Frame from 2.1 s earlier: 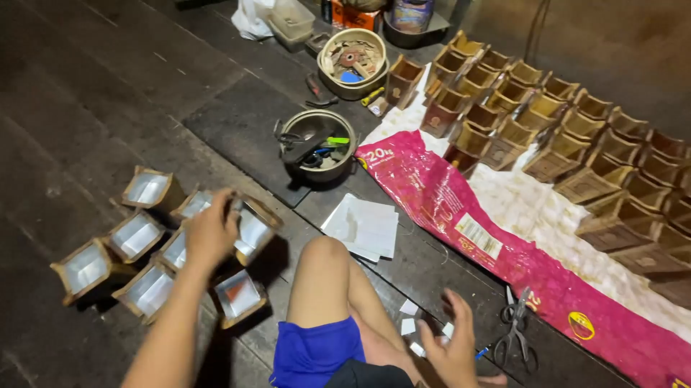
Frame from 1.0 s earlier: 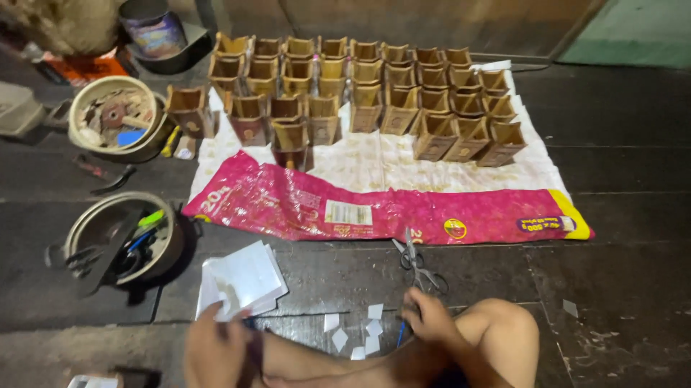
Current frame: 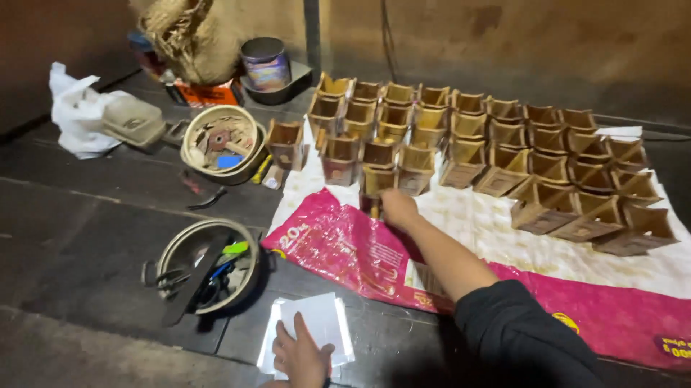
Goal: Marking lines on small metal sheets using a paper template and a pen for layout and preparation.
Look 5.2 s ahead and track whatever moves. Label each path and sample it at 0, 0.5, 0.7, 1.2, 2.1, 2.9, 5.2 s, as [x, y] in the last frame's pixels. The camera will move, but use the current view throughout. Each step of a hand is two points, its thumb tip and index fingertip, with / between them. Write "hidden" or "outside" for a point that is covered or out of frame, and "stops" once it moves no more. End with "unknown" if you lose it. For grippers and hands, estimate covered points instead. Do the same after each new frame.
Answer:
wooden box with peg: [377, 188] [413, 180] [446, 262] outside hidden [456, 370] [456, 370]
square metal sheet: [311, 327] [315, 324] [314, 321] [315, 318] outside outside outside
blue pen: outside outside outside hidden hidden [478, 369] [472, 363]
left hand: [330, 346]/[297, 314] [315, 340]/[278, 310] [308, 334]/[277, 318] [295, 325]/[287, 329] outside/[388, 361] [424, 380]/[419, 359] unknown
right hand: [388, 208]/[380, 204] [431, 212]/[422, 203] [468, 289]/[460, 276] outside outside outside [465, 367]/[463, 362]

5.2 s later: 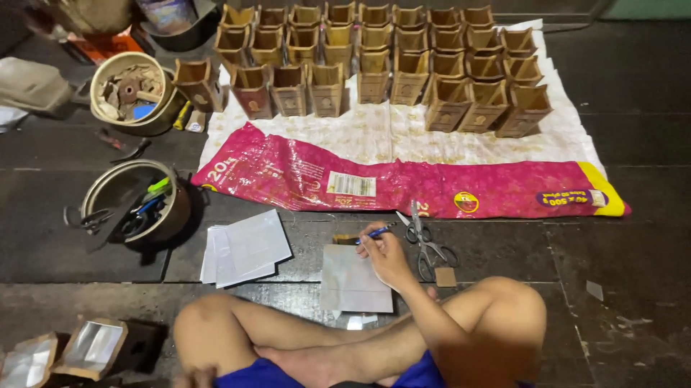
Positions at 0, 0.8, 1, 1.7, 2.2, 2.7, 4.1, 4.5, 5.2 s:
blue pen: [374, 234] [414, 250] [411, 252] [406, 259] [407, 253] stops
right hand: [365, 237]/[366, 234] [396, 245]/[399, 241] [388, 248]/[393, 246] [384, 254]/[388, 253] [386, 250]/[388, 249] stops

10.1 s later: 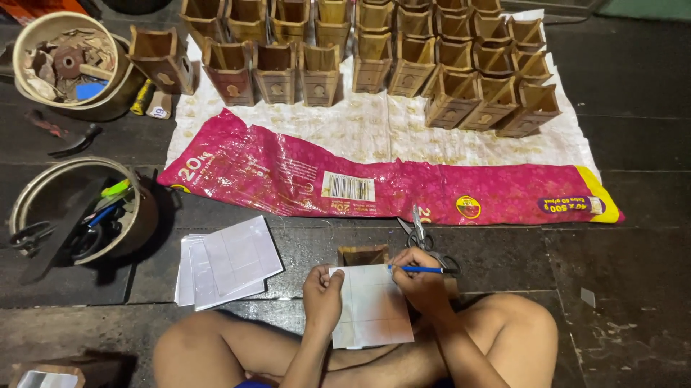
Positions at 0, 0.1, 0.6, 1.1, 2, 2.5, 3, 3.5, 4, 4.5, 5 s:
square metal sheet: [370, 306] [369, 306] [370, 305] [370, 305] [370, 305] [370, 306] [368, 295] [368, 245] [364, 247] stops
blue pen: [422, 269] [420, 266] [436, 267] [378, 267] [377, 264] [384, 259] [440, 307] [428, 269] [428, 272] [431, 277] [431, 279]
left hand: [337, 271]/[337, 269] [337, 271]/[337, 269] [338, 271]/[337, 270] [340, 269]/[339, 268] [340, 269]/[339, 268] [339, 269]/[338, 268] [335, 258]/[336, 254] [340, 269]/[336, 261] [338, 274]/[335, 270] stops
right hand: [397, 268]/[399, 271] [396, 266]/[398, 269] [403, 254]/[409, 257] [355, 268]/[356, 269] [355, 268]/[355, 269] [355, 262]/[359, 262] [405, 302]/[410, 293] [395, 268]/[401, 264] [390, 274]/[402, 282] [388, 273]/[400, 286] [386, 274]/[393, 285]

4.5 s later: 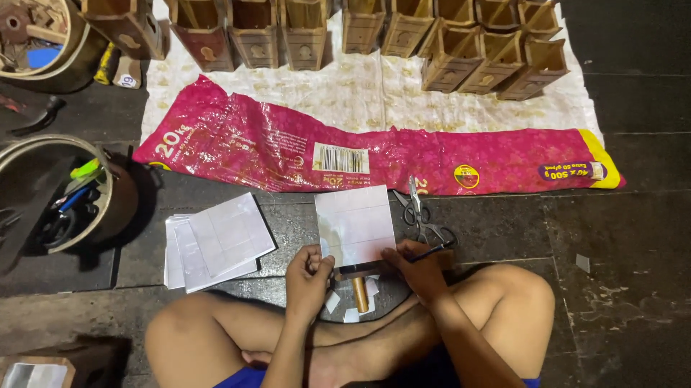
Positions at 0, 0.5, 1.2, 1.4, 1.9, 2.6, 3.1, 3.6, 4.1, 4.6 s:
blue pen: [429, 252] [429, 254] [428, 258] [428, 258] [426, 258] [452, 264] [425, 279] stops
right hand: [385, 249]/[396, 263] [382, 251]/[390, 261] [382, 252]/[391, 268] [383, 251]/[392, 267] [383, 251]/[391, 265] [421, 249]/[425, 244] [388, 266]/[398, 267] [388, 267]/[395, 271] stops

